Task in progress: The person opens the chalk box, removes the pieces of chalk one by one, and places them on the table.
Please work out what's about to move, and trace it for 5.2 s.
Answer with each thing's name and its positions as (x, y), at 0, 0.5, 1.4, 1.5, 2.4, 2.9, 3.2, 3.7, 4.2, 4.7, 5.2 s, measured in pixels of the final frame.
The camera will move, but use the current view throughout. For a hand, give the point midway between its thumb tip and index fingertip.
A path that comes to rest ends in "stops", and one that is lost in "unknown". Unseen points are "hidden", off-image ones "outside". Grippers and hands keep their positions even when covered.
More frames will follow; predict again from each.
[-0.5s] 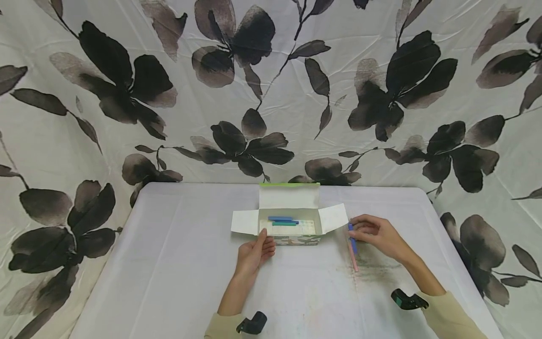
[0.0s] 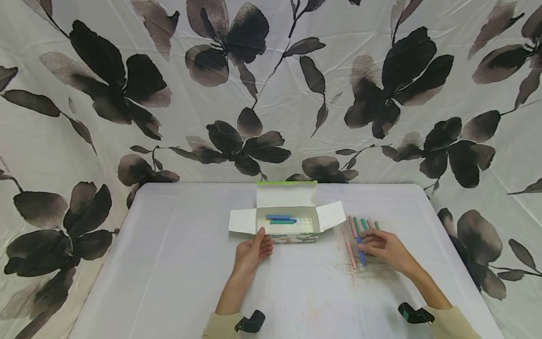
right hand: (351, 240) (347, 245) (347, 213) (345, 209) (306, 204) (285, 215) (280, 220) (277, 224) (275, 227) (274, 226) (278, 222)

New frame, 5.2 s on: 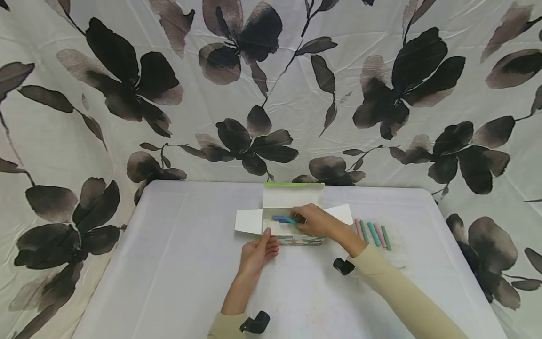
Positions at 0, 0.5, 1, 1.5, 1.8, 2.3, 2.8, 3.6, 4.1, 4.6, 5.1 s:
green chalk stick: (293, 221) (308, 216) (327, 213) (353, 221) (365, 229) (372, 246) (375, 258) stops
right hand: (285, 222) (298, 216) (317, 213) (344, 220) (355, 228) (363, 242) (364, 254) (366, 241) (359, 219) (338, 205) (310, 207)

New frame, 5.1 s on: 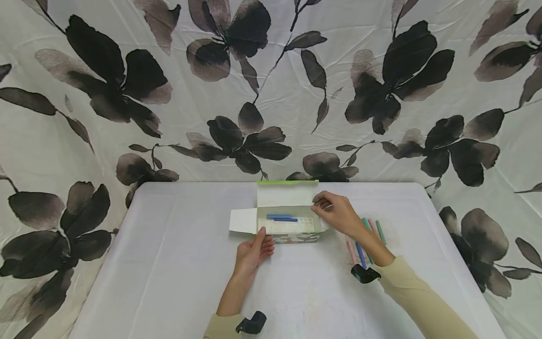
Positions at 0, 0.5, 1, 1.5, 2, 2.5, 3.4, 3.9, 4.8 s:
light blue chalk stick: (279, 216) (279, 216) (279, 216) (279, 216) (276, 226) (284, 221) (308, 209) (324, 210) (366, 223)
right hand: (304, 205) (285, 213) (276, 219) (274, 224) (270, 227) (278, 223) (298, 212) (316, 210) (357, 221)

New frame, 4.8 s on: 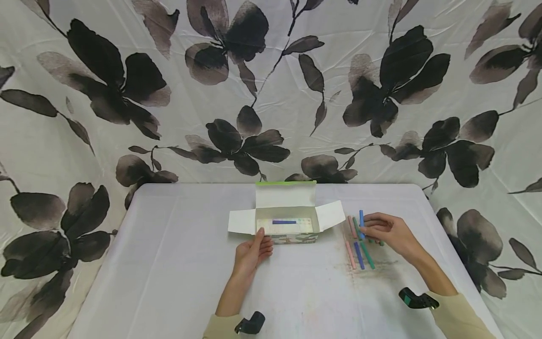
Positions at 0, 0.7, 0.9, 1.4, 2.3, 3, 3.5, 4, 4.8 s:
light blue chalk stick: (362, 225) (374, 249) stops
right hand: (354, 223) (365, 247) (365, 252) (364, 244) (344, 211) (311, 200) (290, 206) (280, 217) (279, 223)

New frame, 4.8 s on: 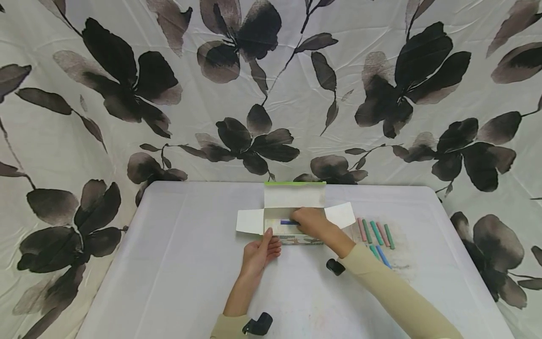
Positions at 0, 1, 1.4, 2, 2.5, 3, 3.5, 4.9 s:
dark blue chalk stick: (290, 222) (292, 222) (300, 217) (315, 214) (333, 212) (353, 216) (374, 232) (396, 263)
right hand: (288, 224) (288, 224) (292, 219) (305, 215) (322, 211) (344, 216) (364, 230) (384, 260)

